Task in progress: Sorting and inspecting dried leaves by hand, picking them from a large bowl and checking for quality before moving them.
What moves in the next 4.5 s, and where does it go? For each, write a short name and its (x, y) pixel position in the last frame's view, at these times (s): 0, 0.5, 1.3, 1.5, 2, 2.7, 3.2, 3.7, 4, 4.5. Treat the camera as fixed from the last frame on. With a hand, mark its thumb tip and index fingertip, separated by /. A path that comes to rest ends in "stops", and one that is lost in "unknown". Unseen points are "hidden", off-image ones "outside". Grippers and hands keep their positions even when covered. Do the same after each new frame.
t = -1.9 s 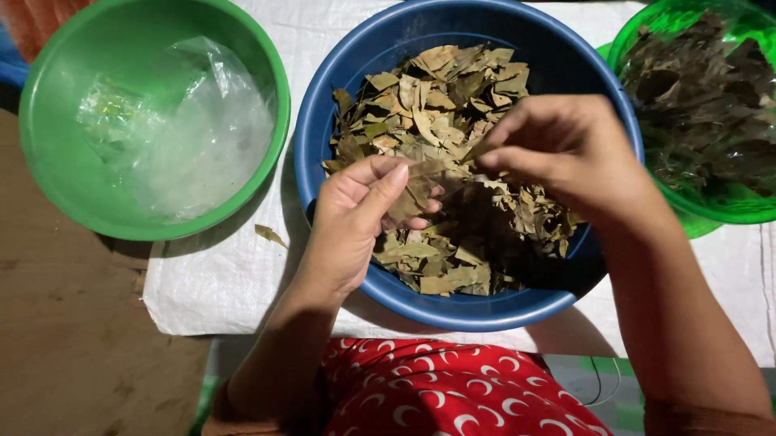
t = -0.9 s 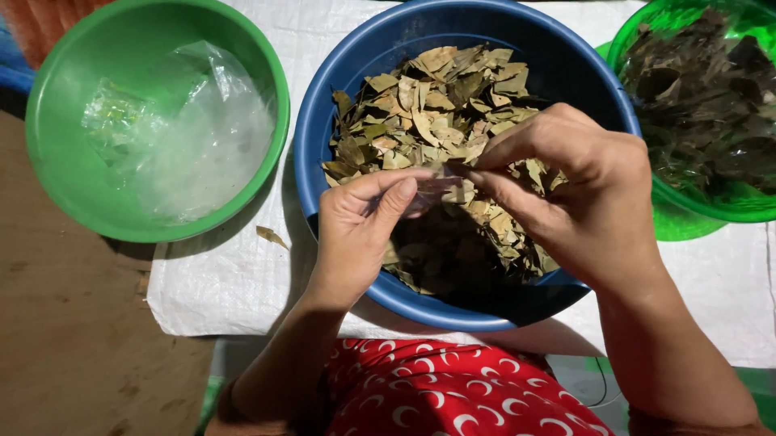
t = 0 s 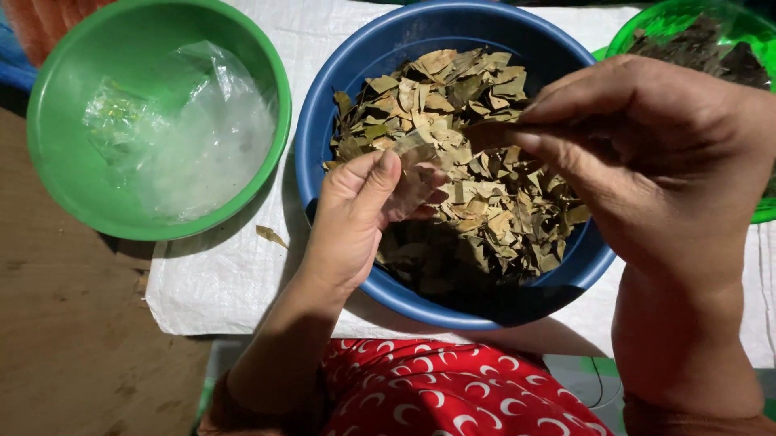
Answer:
small clear plastic bag of leaves: (412, 179) (437, 193) (442, 193) (447, 198) (440, 196) (446, 203) (451, 205) (446, 211) (448, 212) (417, 184)
pinch of dried leaves: (490, 134) (481, 163) (480, 160) (475, 181) hidden hidden hidden hidden hidden hidden
left hand: (398, 158)/(422, 154) (421, 177)/(441, 173) (422, 185)/(442, 169) (428, 189)/(453, 176) (458, 207)/(458, 188) (435, 188)/(431, 188) (459, 213)/(446, 175) (459, 219)/(462, 203) (474, 220)/(462, 208) (426, 184)/(441, 179)
right hand: (502, 139)/(539, 117) (488, 166)/(509, 153) (494, 175)/(512, 164) (495, 191)/(500, 178) (472, 184)/(484, 171) (515, 227)/(538, 148) (482, 195)/(474, 187) (477, 220)/(458, 202) (480, 197)/(477, 194) (462, 198)/(460, 191)

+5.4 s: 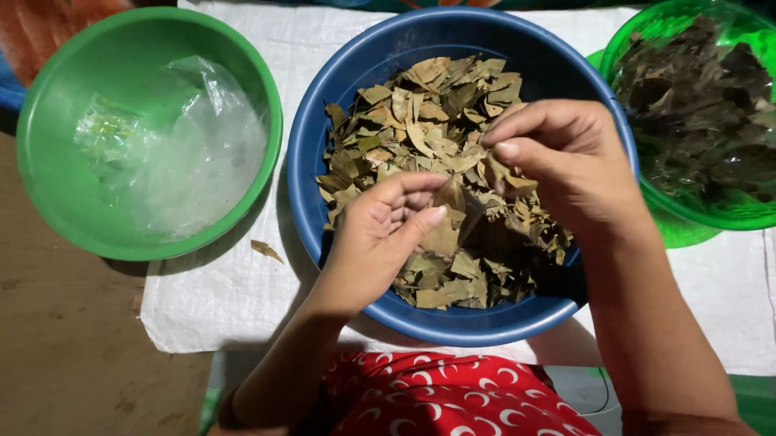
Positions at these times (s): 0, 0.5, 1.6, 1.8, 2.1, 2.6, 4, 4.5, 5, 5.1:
small clear plastic bag of leaves: (461, 208) (444, 214) (444, 207) (444, 205) (452, 214) (451, 207) (440, 210) (437, 224) (426, 212) (427, 210)
dried leaf piece: (500, 157) (478, 175) (492, 163) (527, 139) (499, 167) (490, 161) (455, 181) hidden hidden hidden
left hand: (440, 216)/(448, 181) (428, 200)/(428, 210) (424, 195)/(431, 186) (423, 193)/(433, 181) (433, 197)/(441, 189) (427, 196)/(434, 189) (424, 200)/(426, 184) (433, 207)/(436, 194) (442, 215)/(429, 186) (444, 216)/(426, 176)
right hand: (497, 149)/(494, 136) (477, 172)/(489, 161) (491, 168)/(493, 144) (532, 147)/(549, 140) (517, 151)/(528, 153) (506, 149)/(528, 122) (475, 176)/(493, 172) (453, 218)/(434, 223) (448, 213)/(452, 195) (459, 205)/(459, 205)

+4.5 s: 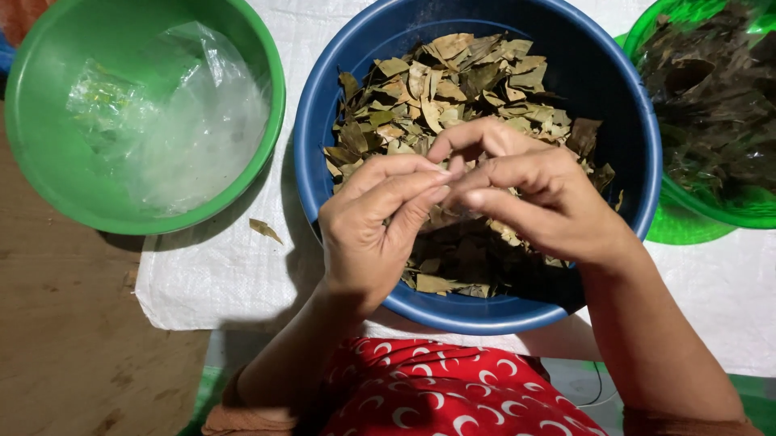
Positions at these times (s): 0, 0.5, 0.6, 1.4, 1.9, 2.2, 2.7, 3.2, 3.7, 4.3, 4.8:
small clear plastic bag of leaves: (446, 203) (435, 192) (436, 190) (726, 180) hidden hidden hidden hidden hidden hidden hidden
small clear plastic bag: hidden hidden hidden hidden hidden hidden hidden hidden (173, 102) (122, 90) (427, 197)
left hand: (443, 185)/(446, 171) (450, 196)/(439, 164) (452, 197)/(437, 153) (438, 225)/(433, 201) (427, 221)/(430, 204) (421, 232)/(428, 212) (202, 106)/(181, 71) (179, 101)/(165, 98) (166, 117)/(161, 110) (118, 59)/(73, 40) (399, 177)/(422, 166)
right hand: (464, 198)/(442, 203) (458, 192)/(463, 174) (471, 185)/(470, 185) (719, 189)/(713, 190) (539, 282)/(530, 220) (489, 243)/(462, 237) (478, 231)/(468, 221) (474, 233)/(463, 221) (473, 233)/(465, 225) (472, 235)/(462, 225) (451, 228)/(456, 133)

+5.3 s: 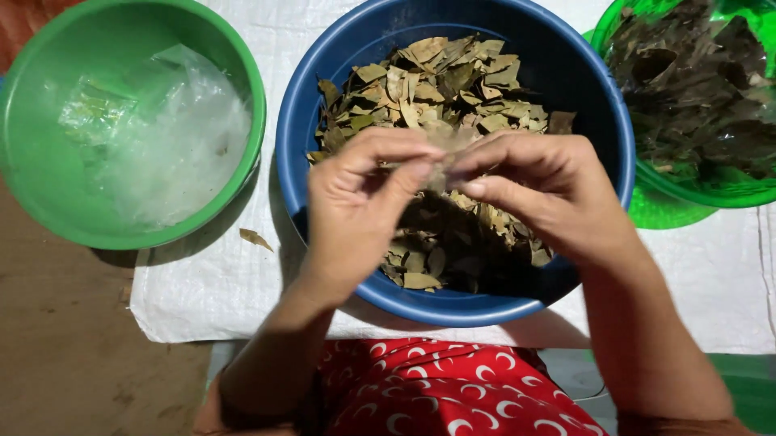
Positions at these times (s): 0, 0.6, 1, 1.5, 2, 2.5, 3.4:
small clear plastic bag: (444, 162) (438, 178) (430, 145) (436, 153) (443, 158) (435, 151) (406, 172)
olive dried leaf piece: hidden (470, 174) (544, 72) (489, 100) (470, 154) (465, 141) (397, 169)
left hand: (431, 164)/(434, 153) (423, 175)/(413, 163) (421, 139)/(415, 144) (425, 147)/(422, 150) (450, 165)/(435, 160) (457, 171)/(443, 138) (405, 180)/(413, 162)
right hand: (464, 189)/(448, 171) (471, 184)/(466, 174) (533, 84)/(521, 79) (487, 105)/(527, 92) (481, 140)/(477, 152) (458, 152)/(504, 143) (433, 235)/(422, 225)

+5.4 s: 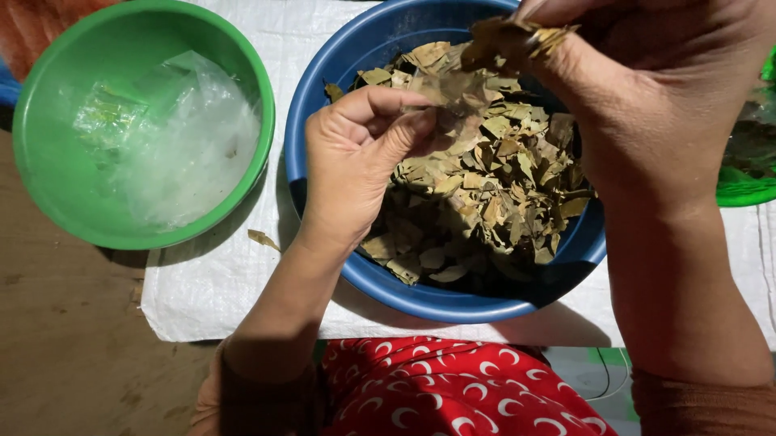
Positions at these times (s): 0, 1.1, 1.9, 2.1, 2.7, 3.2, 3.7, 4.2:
small clear plastic bag: (441, 111) (456, 130) (442, 130) (446, 146) (407, 158) (427, 154) (430, 155) (434, 150)
bunch of brown dried leaves: (509, 44) (497, 90) (460, 128) hidden hidden hidden hidden hidden
small pinch of dried leaves: hidden hidden hidden hidden hidden (522, 136) (491, 104) (469, 128)
left hand: (429, 120)/(429, 103) (448, 125)/(442, 109) (460, 139)/(444, 106) (472, 163)/(462, 136) (414, 169)/(421, 170) (436, 161)/(436, 157) (440, 166)/(438, 170) (442, 168)/(441, 163)
right hand: (501, 8)/(543, 17) (527, 107)/(490, 68) (467, 131)/(482, 132) (470, 140)/(491, 137) (446, 230)/(442, 228) (533, 150)/(515, 114) (490, 114)/(488, 88) (471, 131)/(480, 127)

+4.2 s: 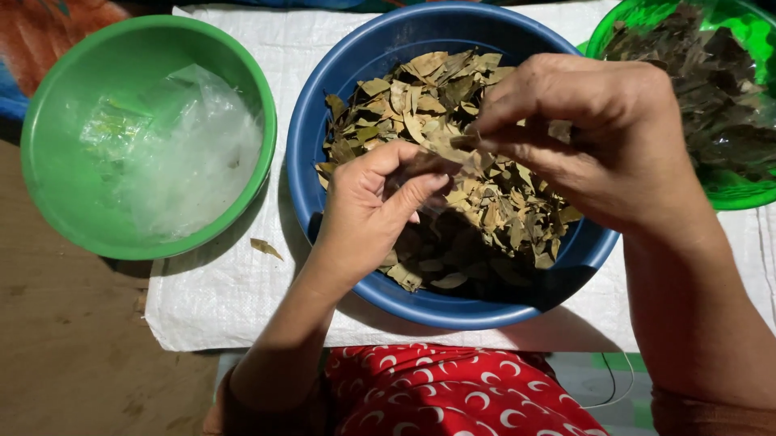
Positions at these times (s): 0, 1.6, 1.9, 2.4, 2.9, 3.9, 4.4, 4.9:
small clear plastic bag: (434, 162) (437, 149) (455, 143) (530, 141) (512, 159) (441, 156) (411, 180) (434, 150)
left hand: (442, 180)/(441, 175) (440, 158)/(437, 145) (453, 151)/(453, 142) (514, 147)/(522, 128) (523, 162)/(525, 135) (440, 167)/(442, 164) (424, 184)/(428, 178) (434, 159)/(444, 149)
right hand: (471, 144)/(479, 140) (486, 127)/(511, 87) unknown

